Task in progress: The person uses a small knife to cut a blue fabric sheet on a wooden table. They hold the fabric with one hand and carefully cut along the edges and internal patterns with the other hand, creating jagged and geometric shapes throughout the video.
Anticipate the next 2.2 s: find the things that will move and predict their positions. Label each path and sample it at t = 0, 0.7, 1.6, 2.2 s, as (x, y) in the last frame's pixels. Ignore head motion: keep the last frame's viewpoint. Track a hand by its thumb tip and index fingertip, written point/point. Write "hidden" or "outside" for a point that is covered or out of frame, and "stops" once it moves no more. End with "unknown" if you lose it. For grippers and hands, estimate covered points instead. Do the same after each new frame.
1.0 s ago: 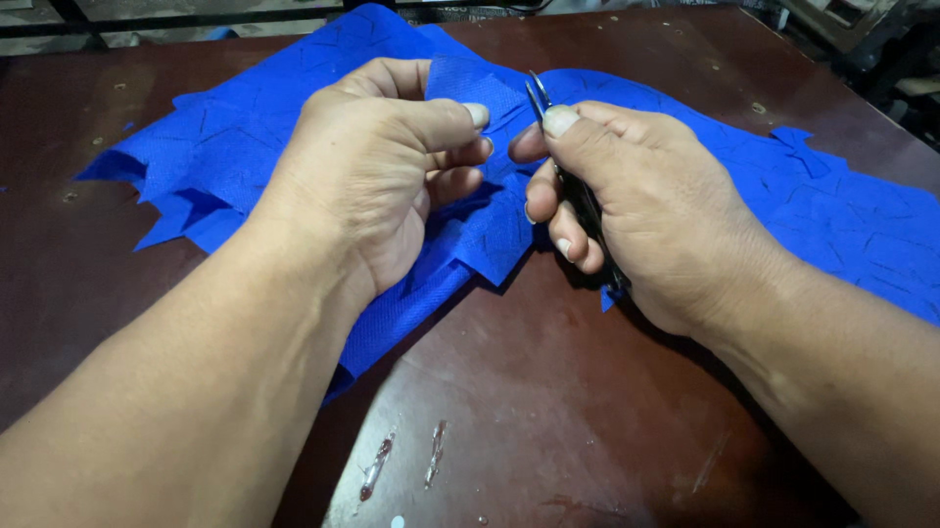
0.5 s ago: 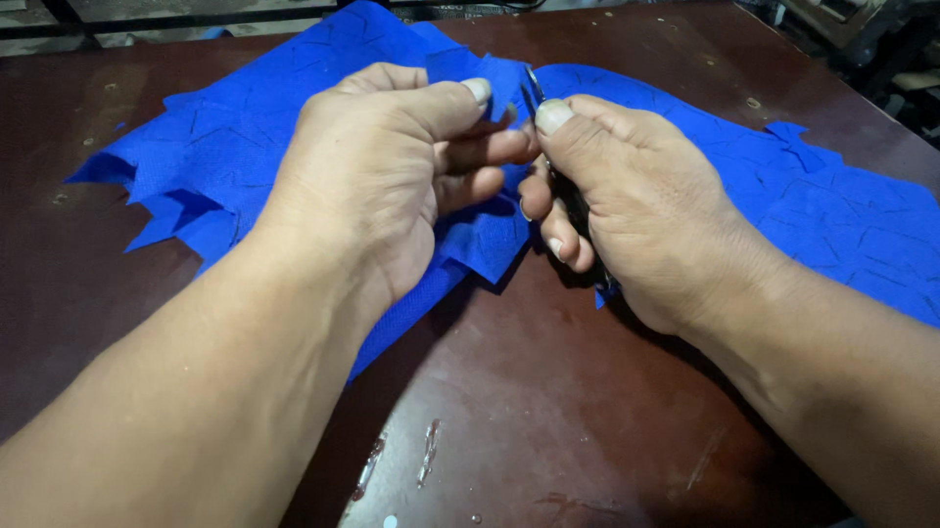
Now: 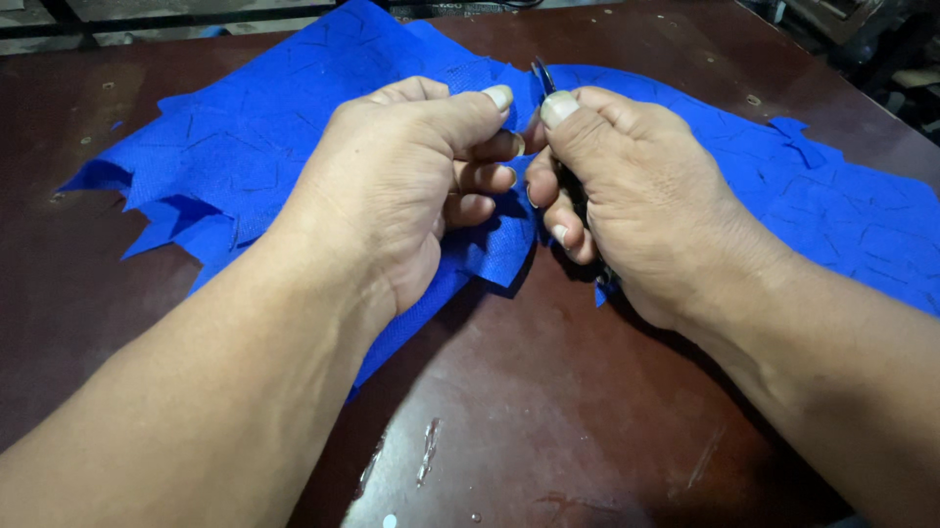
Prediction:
left hand: (514, 92)/(460, 112) (478, 92)/(442, 83) (158, 129)/(193, 114) (120, 214)/(125, 197)
right hand: (546, 97)/(535, 146) (568, 87)/(532, 129) (554, 100)/(523, 139) (534, 113)/(505, 146)

